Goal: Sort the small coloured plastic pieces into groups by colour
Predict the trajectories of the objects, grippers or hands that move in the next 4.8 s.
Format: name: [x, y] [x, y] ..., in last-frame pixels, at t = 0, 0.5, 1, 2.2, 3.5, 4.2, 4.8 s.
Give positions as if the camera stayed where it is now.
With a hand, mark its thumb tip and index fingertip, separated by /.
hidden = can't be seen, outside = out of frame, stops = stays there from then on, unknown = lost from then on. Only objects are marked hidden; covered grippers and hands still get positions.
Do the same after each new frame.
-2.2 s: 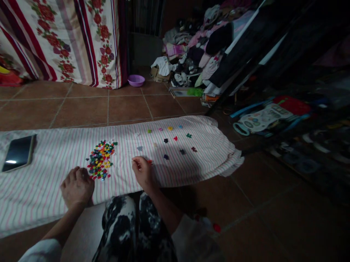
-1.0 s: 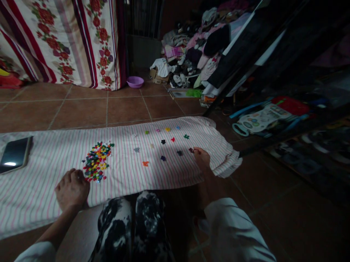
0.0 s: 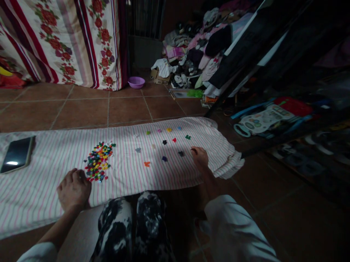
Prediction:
right hand: [193, 151]/[191, 149] [193, 151]/[192, 148] [188, 149]/[185, 147] [111, 168]/[101, 164] [109, 164]/[107, 161] [106, 166]/[105, 164] [109, 165]/[108, 163]

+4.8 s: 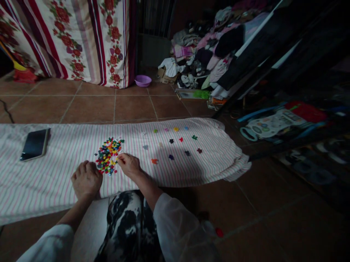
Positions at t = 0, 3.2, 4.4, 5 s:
small yellow plastic piece: [118, 156] [180, 130] [176, 129] hidden
right hand: [118, 160]/[117, 158] [182, 133]/[179, 132] [178, 133]/[174, 131] [132, 152]/[127, 152]

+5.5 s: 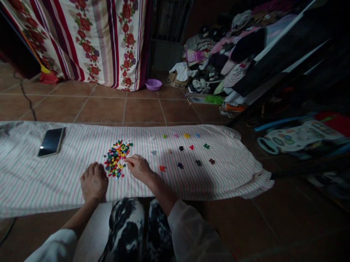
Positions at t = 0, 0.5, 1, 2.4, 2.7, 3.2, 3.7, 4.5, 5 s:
small brown plastic piece: hidden hidden hidden [121, 156] [125, 157] [131, 164] stops
right hand: [128, 162]/[124, 161] [125, 157]/[122, 150] [123, 156]/[121, 154] [122, 158]/[121, 157] [126, 161]/[125, 159] [132, 167]/[130, 164] [133, 169]/[131, 167] [130, 168]/[129, 166] [130, 168]/[129, 167]

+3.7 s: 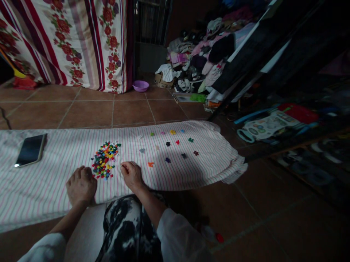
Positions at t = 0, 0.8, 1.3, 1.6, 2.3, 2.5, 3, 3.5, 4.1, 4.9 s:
small brown plastic piece: [121, 164] [120, 164] [120, 165] [119, 164] [120, 163] [120, 163] [121, 165] [132, 159] [173, 155] [200, 155]
right hand: [122, 168]/[120, 167] [119, 167]/[118, 166] [119, 167]/[118, 166] [119, 167]/[117, 165] [120, 167]/[118, 165] [120, 167]/[118, 165] [121, 168]/[119, 165] [133, 162]/[130, 159] [174, 158]/[173, 156] [203, 154]/[202, 154]

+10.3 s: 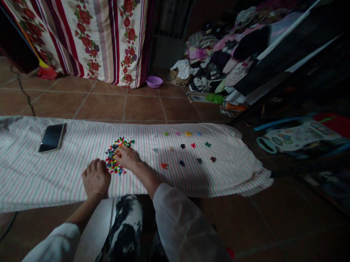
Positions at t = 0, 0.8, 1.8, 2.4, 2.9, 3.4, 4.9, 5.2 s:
small brown plastic piece: [115, 151] [128, 156] [214, 158] [214, 158] [214, 158] hidden hidden hidden
right hand: [116, 155]/[115, 154] [131, 159]/[127, 157] [217, 158]/[213, 157] [217, 158]/[212, 159] [214, 159]/[213, 155] [212, 160]/[209, 157] [128, 165]/[123, 164] [126, 162]/[120, 159]

